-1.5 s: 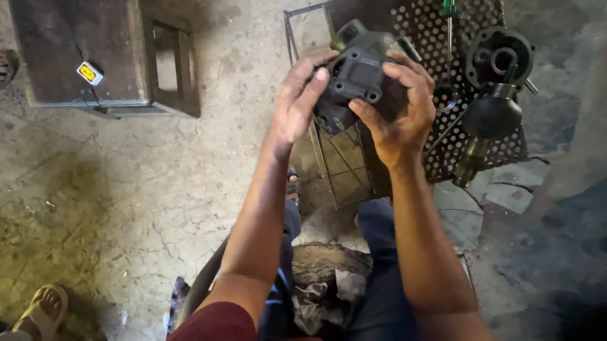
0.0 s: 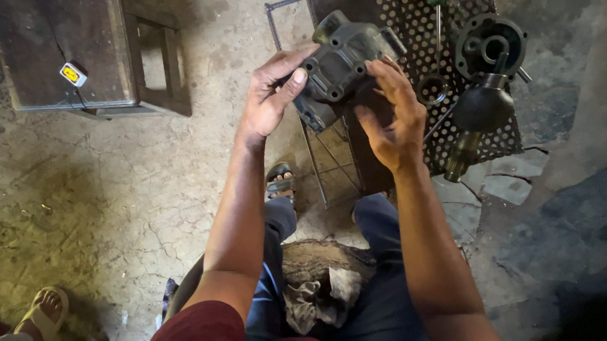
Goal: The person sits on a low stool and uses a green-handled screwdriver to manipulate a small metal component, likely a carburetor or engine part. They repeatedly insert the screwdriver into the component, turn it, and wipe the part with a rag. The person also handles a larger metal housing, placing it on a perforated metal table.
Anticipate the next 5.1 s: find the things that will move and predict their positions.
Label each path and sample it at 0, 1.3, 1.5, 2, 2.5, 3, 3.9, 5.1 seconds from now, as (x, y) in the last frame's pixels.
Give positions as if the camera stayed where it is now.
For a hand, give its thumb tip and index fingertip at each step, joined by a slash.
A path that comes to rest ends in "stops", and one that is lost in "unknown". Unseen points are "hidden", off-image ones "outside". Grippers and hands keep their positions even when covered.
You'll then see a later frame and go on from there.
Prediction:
large grey metal housing: (347, 68) (342, 68) (353, 67) (364, 79) (348, 77) (337, 74) stops
square metal cover with four holes: (333, 69) (329, 68) (333, 70) (320, 51) (265, 39) (273, 42) (282, 39) (284, 44)
green-handled screwdriver: (437, 21) (437, 21) (437, 21) (437, 21) (437, 21) (437, 21) (437, 23) (418, 31)
left hand: (305, 74)/(312, 50) (318, 85)/(310, 38) (347, 100)/(315, 43) (335, 66)/(303, 40) (244, 46)/(273, 38) (256, 47)/(279, 45) (269, 50)/(288, 39) (273, 56)/(288, 48)
right hand: (354, 105)/(375, 64) (356, 111)/(371, 66) (353, 106)/(368, 67) (363, 107)/(371, 67) (368, 105)/(373, 68) (406, 81)/(405, 71) (420, 84)/(426, 73) (422, 79)/(427, 70)

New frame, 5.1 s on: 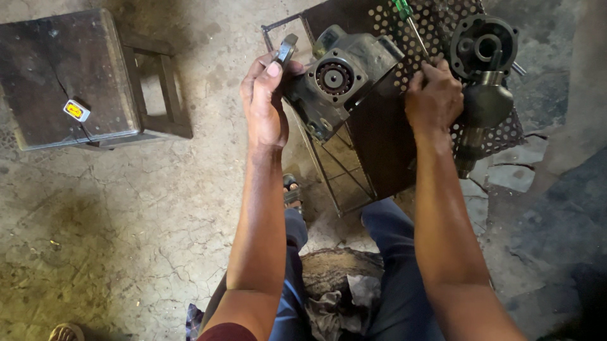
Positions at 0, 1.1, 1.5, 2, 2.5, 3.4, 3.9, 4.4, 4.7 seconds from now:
square metal cover with four holes: (283, 55) (247, 34) (324, 104) (395, 113) (405, 128) (400, 145) (360, 228) (328, 230) (307, 231)
green-handled screwdriver: (413, 26) (537, 53) (465, 92) (546, 128) (540, 150) (527, 143) (465, 98) (431, 102) (408, 105)
dirty grey rag: (341, 303) (341, 303) (341, 303) (341, 303) (341, 303) (341, 303) (341, 303) (357, 257) (364, 238)
left hand: (273, 68)/(286, 58) (232, 56)/(247, 39) (283, 100)/(345, 73) (377, 92)/(418, 82) (369, 97)/(417, 105) (383, 141)/(409, 129) (379, 238)/(372, 234) (344, 252)/(352, 238) (329, 220)/(324, 213)
right hand: (421, 72)/(425, 62) (458, 61)/(464, 55) (382, 77)/(383, 84) (459, 104)/(456, 98) (447, 126)/(449, 116) (461, 117)/(456, 111) (413, 90)/(408, 88) (383, 100)/(380, 101) (355, 132)/(351, 129)

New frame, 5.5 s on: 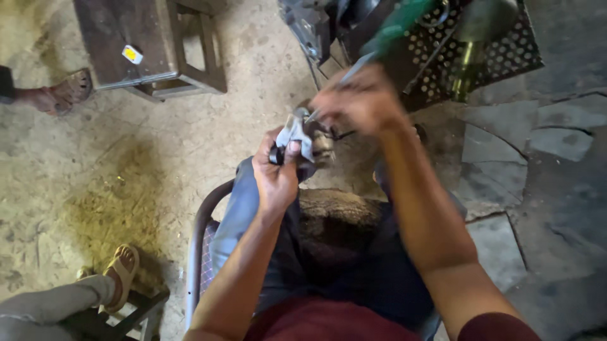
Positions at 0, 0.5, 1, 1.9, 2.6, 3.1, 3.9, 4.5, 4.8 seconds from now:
square metal cover with four holes: (278, 153) (193, 313) (263, 207) (353, 70) (359, 72) (359, 68) (356, 72) (360, 81) (360, 88)
green-handled screwdriver: (370, 55) (410, 40) (430, 35) (467, 67) (455, 78) (449, 97) (458, 81) (452, 85) (443, 90)
dirty grey rag: (303, 142) (296, 309) (333, 257) (320, 239) stops
left hand: (296, 140)/(295, 132) (254, 263)/(254, 231) (332, 252)/(335, 241) (332, 37)/(378, 47) (346, 53)/(369, 49) (342, 49)/(371, 44) (340, 43)/(380, 49) (353, 53)/(382, 68) (350, 47)/(384, 82)
right hand: (322, 103)/(318, 103) (366, 61)/(363, 60) (383, 40)/(378, 39) (409, 55)/(409, 50) (391, 62)/(390, 61) (392, 60)/(393, 58) (403, 65)/(397, 60) (387, 79)/(388, 73) (381, 89)/(380, 81)

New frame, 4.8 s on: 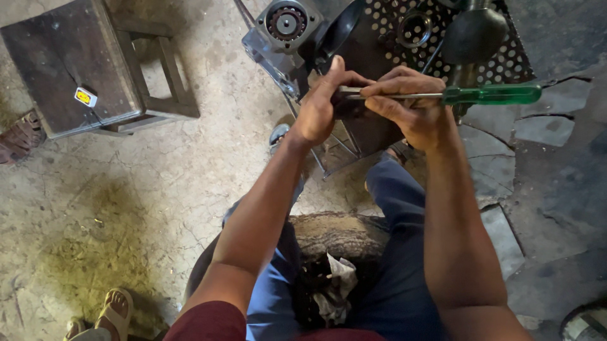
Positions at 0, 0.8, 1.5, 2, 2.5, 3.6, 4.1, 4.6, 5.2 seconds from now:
green-handled screwdriver: (444, 96) (477, 74) (475, 66) (466, 69) (466, 67) (458, 73) (469, 71) (460, 80) (452, 88)
left hand: (332, 57)/(374, 88) (332, 62)/(375, 69) (334, 63)/(376, 77) (339, 66)/(377, 78) (337, 67)/(375, 78) (338, 66)/(373, 78) (331, 65)/(375, 81) (322, 53)/(374, 69) (322, 50)/(374, 63)
right hand: (373, 100)/(371, 91) (407, 69)/(401, 68) (401, 76)/(398, 73) (390, 80)/(386, 81) (389, 81)/(386, 80) (383, 82)/(380, 81) (398, 82)/(395, 82) (390, 74)/(384, 73) (379, 78)/(376, 72)

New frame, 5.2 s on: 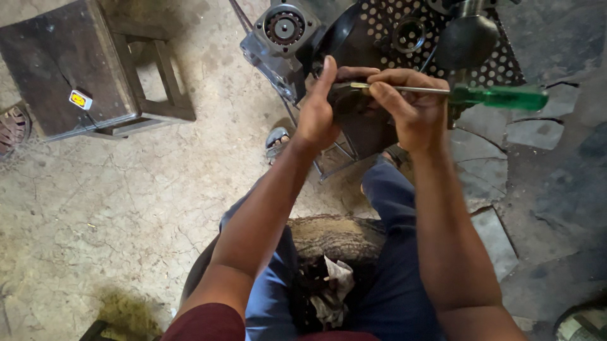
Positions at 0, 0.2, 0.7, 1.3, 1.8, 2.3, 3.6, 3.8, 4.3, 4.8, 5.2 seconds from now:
square metal cover with four holes: (347, 93) (349, 87) (365, 121) (355, 254) (348, 278) (343, 273) (326, 237) (326, 238) (315, 265) (321, 269) (326, 283)
green-handled screwdriver: (449, 92) (439, 99) (511, 163) outside outside outside (439, 325) (426, 314) (445, 316) (442, 336) outside
left hand: (324, 56)/(374, 69) (328, 55)/(377, 66) (332, 83)/(393, 92) (315, 219)/(397, 225) (323, 256)/(385, 257) (325, 248)/(374, 251) (277, 206)/(347, 209) (278, 208)/(344, 209) (268, 247)/(343, 239) (278, 248)/(340, 244) (290, 263)/(350, 264)
right hand: (378, 83)/(375, 77) (375, 83)/(373, 74) (446, 120)/(448, 103) (424, 282)/(426, 266) (387, 290)/(391, 282) (382, 297)/(384, 294) (355, 281)/(358, 275) (346, 274)/(351, 268) (371, 272)/(374, 263) (374, 280)/(379, 274) (379, 289)/(382, 281)

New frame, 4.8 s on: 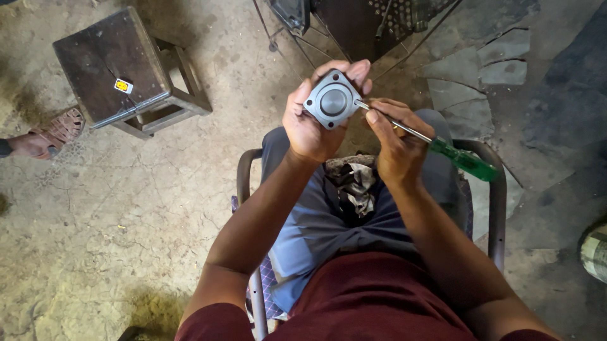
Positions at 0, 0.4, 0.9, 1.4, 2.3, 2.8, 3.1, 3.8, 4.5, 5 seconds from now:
square metal cover with four holes: (333, 99) (338, 105) (343, 109) (342, 107) (340, 108) (330, 100) (331, 100) (332, 99) (337, 99) (342, 101)
green-handled screwdriver: (431, 141) (430, 140) (434, 134) (439, 130) (432, 137) (430, 143) (415, 146) (407, 151) (412, 146) (425, 123)
left hand: (303, 79)/(342, 68) (312, 86)/(351, 78) (323, 97)/(364, 88) (321, 88)/(358, 83) (320, 92)/(362, 82) (299, 73)/(340, 63) (302, 78)/(337, 71) (307, 81)/(340, 69) (319, 85)/(351, 72) (330, 90)/(358, 80)
right hand: (372, 116)/(374, 106) (376, 112)/(376, 102) (374, 112)/(374, 99) (376, 110)/(379, 97) (372, 114)/(376, 102) (368, 123)/(370, 116) (355, 129)/(355, 122) (343, 130)/(346, 123) (351, 119)/(353, 118) (356, 106)/(363, 118)

